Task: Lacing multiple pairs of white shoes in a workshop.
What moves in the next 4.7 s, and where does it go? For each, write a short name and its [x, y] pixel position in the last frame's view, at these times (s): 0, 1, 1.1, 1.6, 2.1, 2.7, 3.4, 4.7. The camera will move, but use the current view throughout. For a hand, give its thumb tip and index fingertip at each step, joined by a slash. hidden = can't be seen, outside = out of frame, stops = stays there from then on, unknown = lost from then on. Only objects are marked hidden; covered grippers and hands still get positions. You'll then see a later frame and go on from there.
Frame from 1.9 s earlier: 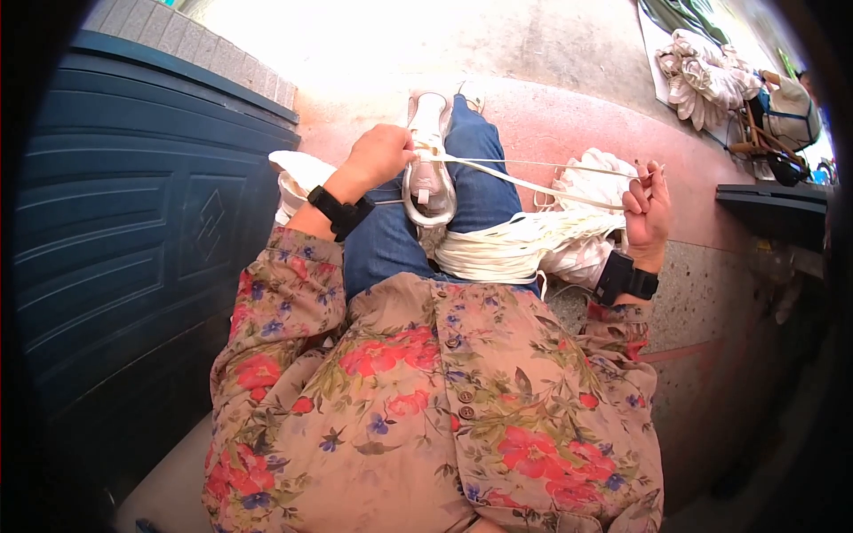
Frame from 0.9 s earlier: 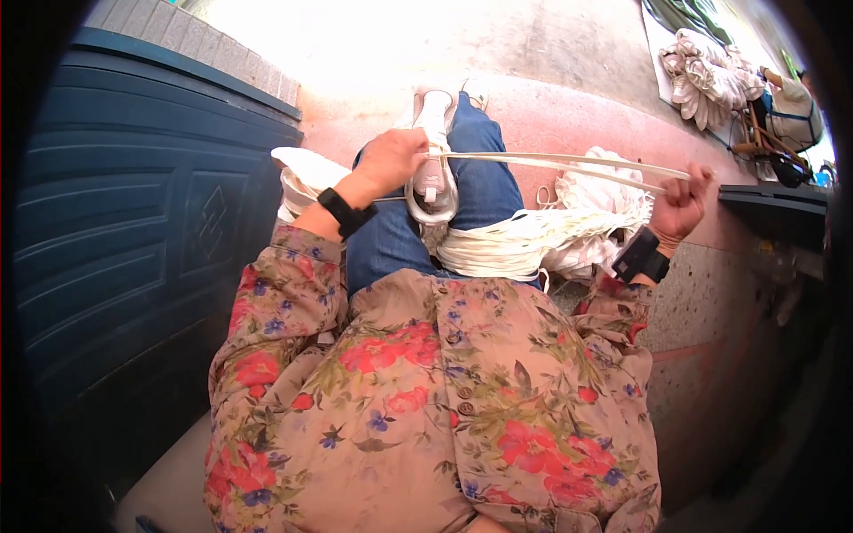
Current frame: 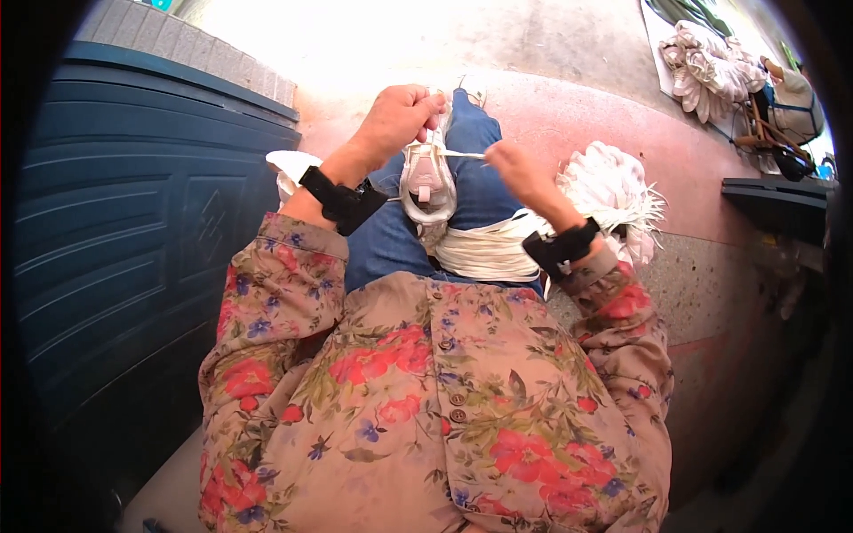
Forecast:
white flat shoelace: [453, 153] [437, 144] [435, 144] [426, 143] [424, 142] [426, 150] [413, 150] [426, 142]
left hand: [441, 98]/[441, 114] [450, 89]/[450, 106] [449, 95]/[451, 106] [398, 146]/[401, 121] [396, 144]/[398, 126] [170, 200]/[179, 192] [204, 146]/[207, 137] [428, 154]/[430, 156]
right hand: [490, 152]/[492, 158] [437, 150]/[440, 154] [431, 150]/[430, 155] [429, 152]/[431, 156] [428, 149]/[433, 148] [671, 163]/[663, 158] [430, 172]/[448, 161] [439, 155]/[448, 161]

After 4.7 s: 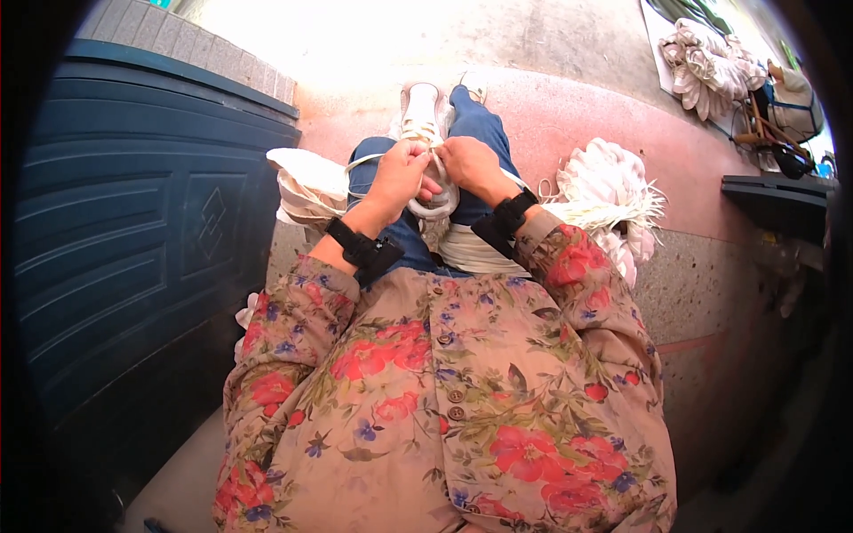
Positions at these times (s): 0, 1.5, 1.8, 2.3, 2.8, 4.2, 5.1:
white flat shoelace: [426, 141] [491, 137] [532, 141] [454, 157] [427, 144] [421, 141] [426, 136]
left hand: [429, 153]/[430, 155] [492, 144]/[474, 148] [485, 151]/[465, 153] [407, 170]/[405, 180] [401, 156]/[402, 158] [391, 138]/[390, 134] [394, 157]/[391, 156]
right hand: [439, 154]/[448, 159] [545, 112]/[538, 111] [763, 131]/[752, 119] [749, 134]/[736, 125] [454, 153]/[453, 158] [428, 166]/[432, 161] [584, 38]/[541, 42]

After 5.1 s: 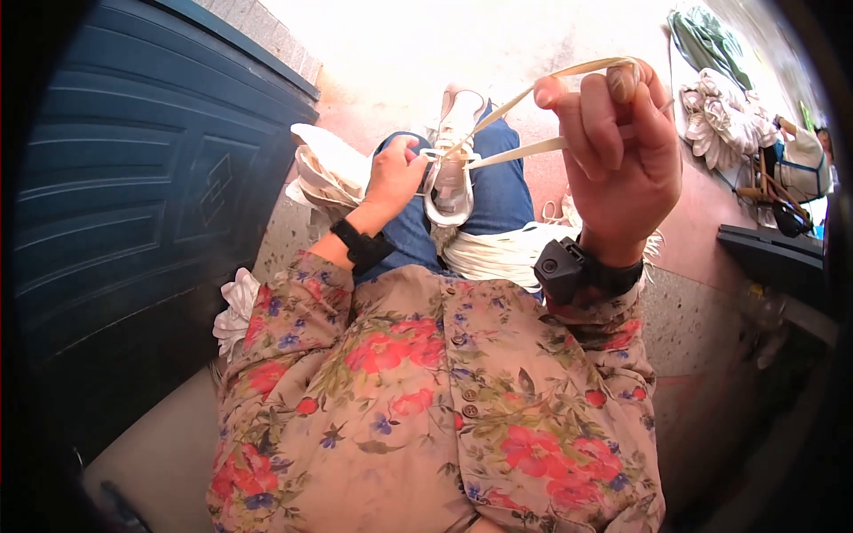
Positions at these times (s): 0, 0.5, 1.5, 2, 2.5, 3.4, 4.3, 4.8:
white flat shoelace: [467, 141] [471, 139] [450, 153] [450, 152] [449, 151] [452, 146] [446, 142] [472, 137]
left hand: [419, 155]/[415, 153] [415, 131]/[426, 138] [412, 170]/[411, 176] [419, 163]/[418, 166] [431, 161]/[426, 167] [429, 162]/[424, 161] [449, 160]/[448, 154] [471, 126]/[472, 129]
right hand: [648, 91]/[617, 87] [638, 74]/[613, 51] [469, 173]/[473, 174] [471, 167]/[476, 166] [471, 169]/[480, 175] [479, 165]/[484, 164] [465, 177]/[463, 172] [481, 118]/[481, 121]

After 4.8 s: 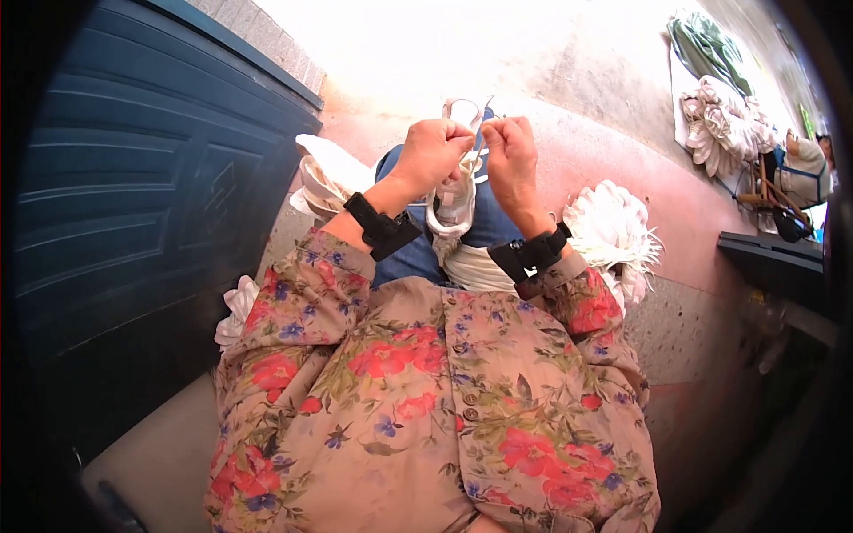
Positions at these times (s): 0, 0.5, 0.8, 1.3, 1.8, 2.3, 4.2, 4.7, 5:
white mesh shoe upper: [333, 163] [333, 163] [317, 156] [366, 138] [397, 140] [480, 166] [469, 161] stops
left hand: [474, 139]/[474, 141] [329, 123]/[305, 114] [285, 138]/[282, 122] [339, 160]/[348, 155] [357, 180]/[352, 179] [454, 217]/[461, 188] [461, 221]/[473, 208] [468, 196]/[471, 190] [465, 210]/[468, 198]
right hand: [483, 130]/[484, 133] [551, 149]/[552, 137] [477, 166]/[475, 161] [374, 182]/[376, 176] [387, 179]/[389, 167] [506, 143]/[494, 135] [491, 194]/[496, 179] stops

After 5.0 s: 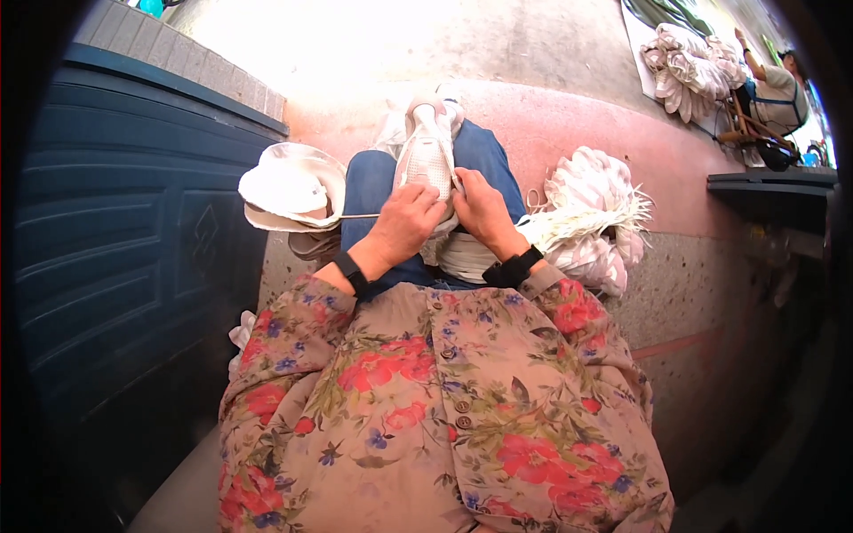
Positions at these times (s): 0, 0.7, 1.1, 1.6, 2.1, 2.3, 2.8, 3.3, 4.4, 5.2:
white mesh shoe upper: [426, 157] [428, 174] [425, 172] [419, 161] [419, 161] [420, 174] stops
white flat shoelace: hidden hidden [488, 232] [486, 187] [504, 207] [432, 160] [430, 147] [429, 147] [420, 139] [405, 145]
left hand: [433, 212]/[433, 200] [394, 182]/[392, 182] [454, 213]/[452, 209] [442, 210]/[444, 227] [442, 197]/[442, 196] [404, 154]/[401, 153] [423, 149]/[412, 145] [422, 149]/[409, 145] [408, 146]/[409, 135] [83, 270]/[85, 274]
right hand: [460, 193]/[459, 170] [485, 206]/[480, 194] [515, 230]/[506, 224] [578, 169]/[576, 166] [426, 183]/[425, 188] [436, 163]/[440, 181] [445, 146]/[442, 151] [445, 145]/[444, 145] [430, 144]/[425, 130] [731, 216]/[732, 205]

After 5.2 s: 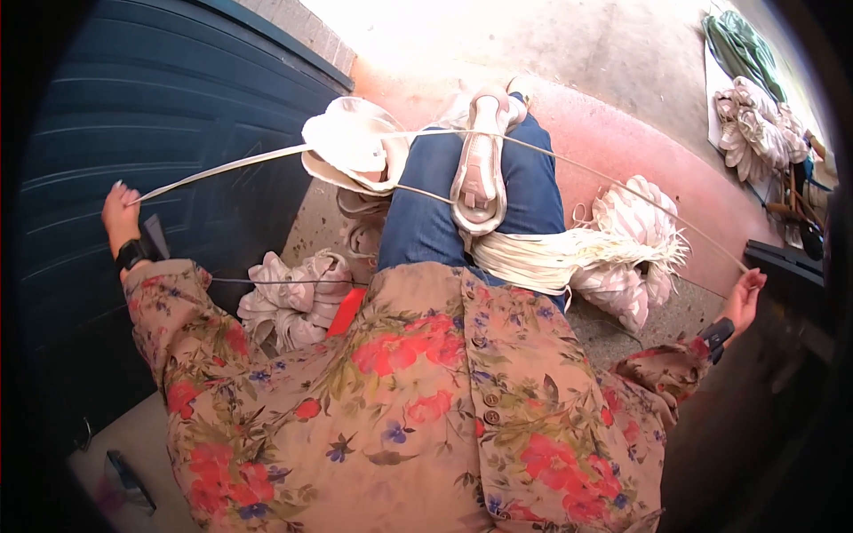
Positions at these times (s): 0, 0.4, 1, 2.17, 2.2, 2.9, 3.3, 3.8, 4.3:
white flat shoelace: [482, 133] [482, 134] [492, 134] [485, 135] [484, 135] [568, 195] [493, 138] [479, 118] [486, 114]
left hand: [118, 185]/[118, 189] [422, 125]/[425, 124] [489, 137]/[492, 143] [489, 168]/[476, 168] [486, 177]/[472, 178] [492, 120]/[490, 119] [459, 152]/[460, 150] [472, 134]/[469, 133] [479, 132]/[478, 131]
right hand: [758, 282]/[762, 272] [553, 164]/[546, 160] [506, 142]/[507, 145] [503, 158]/[501, 146] [504, 160]/[501, 147] [758, 386]/[756, 388] [614, 182]/[609, 189] [497, 121]/[496, 113] [496, 117]/[501, 120]

